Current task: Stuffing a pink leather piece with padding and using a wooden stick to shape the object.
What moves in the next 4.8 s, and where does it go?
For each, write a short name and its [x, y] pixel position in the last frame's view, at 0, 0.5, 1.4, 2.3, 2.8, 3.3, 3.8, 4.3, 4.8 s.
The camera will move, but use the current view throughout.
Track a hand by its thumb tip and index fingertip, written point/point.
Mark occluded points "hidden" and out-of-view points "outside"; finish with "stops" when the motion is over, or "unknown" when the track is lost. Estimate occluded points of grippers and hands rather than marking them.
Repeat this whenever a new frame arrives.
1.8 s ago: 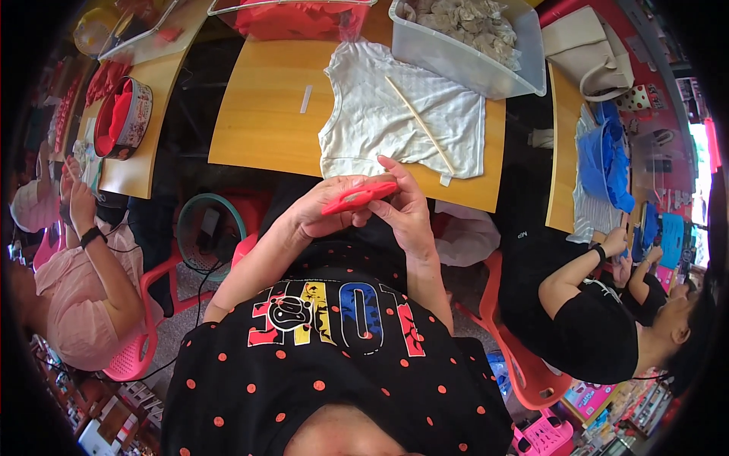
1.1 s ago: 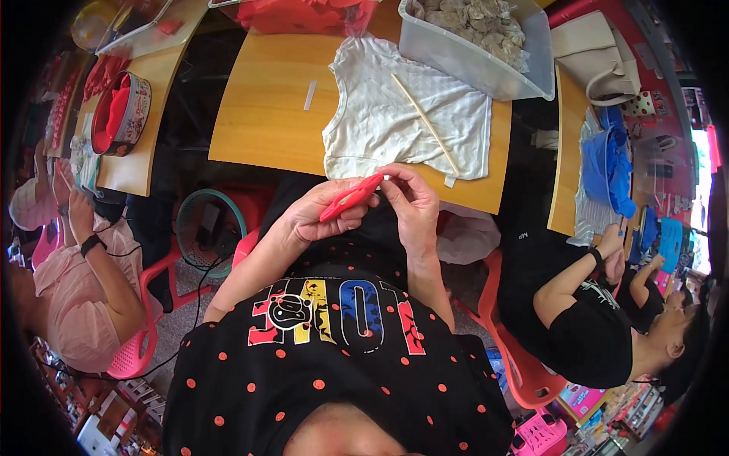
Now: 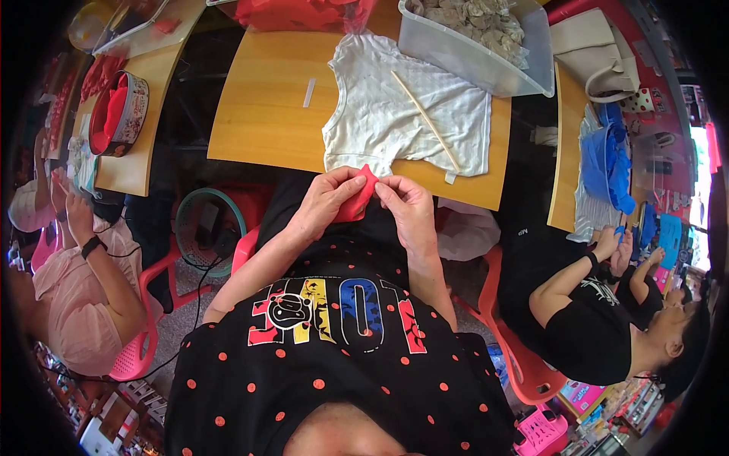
pink leather piece: [357, 196] [355, 186] [349, 201] [350, 203] [355, 199] [353, 196] [325, 165] [315, 161] [324, 164]
wooden stick: [426, 121] [426, 121] [426, 121] [426, 121] [426, 121] [425, 109] [359, 195] [359, 201] [348, 200]
left hand: [362, 175]/[370, 184] [364, 181]/[362, 171] [357, 177]/[359, 180] [357, 177]/[361, 181] [356, 177]/[358, 181] [341, 165]/[350, 165] [308, 138]/[320, 132] [301, 139]/[307, 131] [305, 143]/[309, 138]
right hand: [378, 186]/[374, 183] [378, 180]/[371, 181] [370, 183]/[362, 182] [371, 183]/[374, 180] [374, 187]/[377, 180] [437, 129]/[441, 121] [383, 221]/[377, 209] [380, 221]/[374, 210] [361, 215]/[349, 209]

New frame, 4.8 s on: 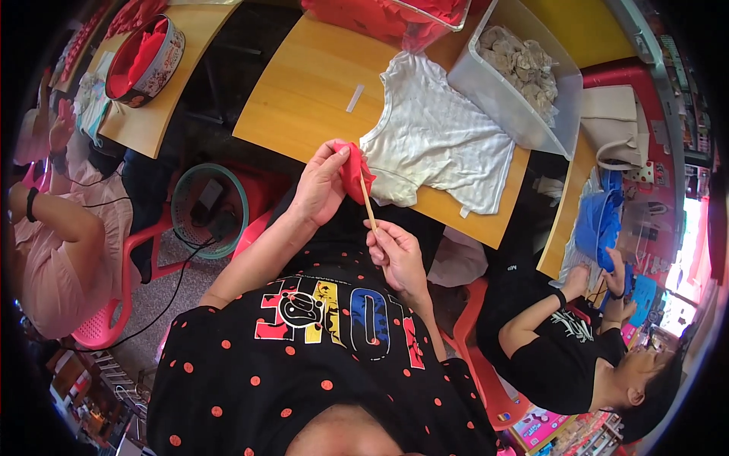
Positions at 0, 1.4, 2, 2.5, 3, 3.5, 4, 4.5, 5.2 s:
pink leather piece: [357, 173] hidden [352, 175] [352, 174] [345, 175] [351, 172] [343, 164] [349, 159] [420, 161]
wooden stick: [370, 213] [367, 213] [367, 210] [368, 208] [366, 208] [368, 209] [369, 218] [454, 137] [456, 145]
right hand: [380, 231]/[368, 222] [374, 226]/[364, 218] [374, 225]/[364, 218] [374, 223]/[363, 216] [372, 221]/[361, 215] [374, 219]/[363, 213] [372, 214]/[357, 206] [461, 160]/[468, 147] [427, 153]/[426, 149]

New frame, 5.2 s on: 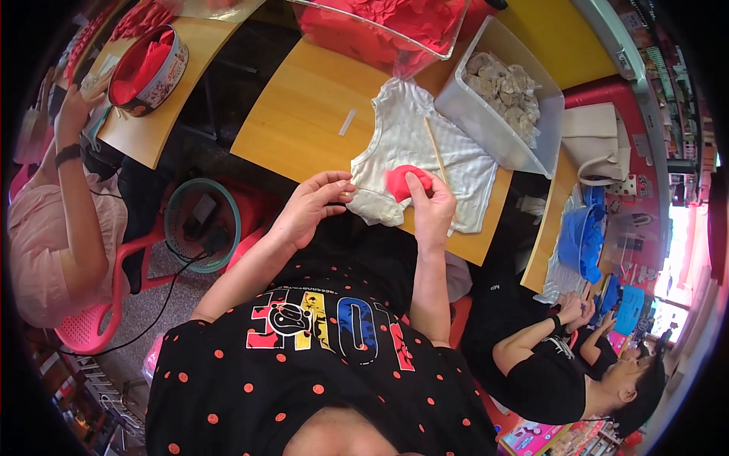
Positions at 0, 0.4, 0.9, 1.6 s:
pink leather piece: [407, 182] [394, 201] [384, 226] [400, 258]
left hand: [341, 181]/[349, 176] [379, 196]/[382, 197] [375, 207]/[379, 215] [392, 246]/[396, 245]
right hand: [413, 175]/[412, 171] [404, 195]/[404, 182] [390, 257]/[407, 212] [405, 257]/[403, 250]

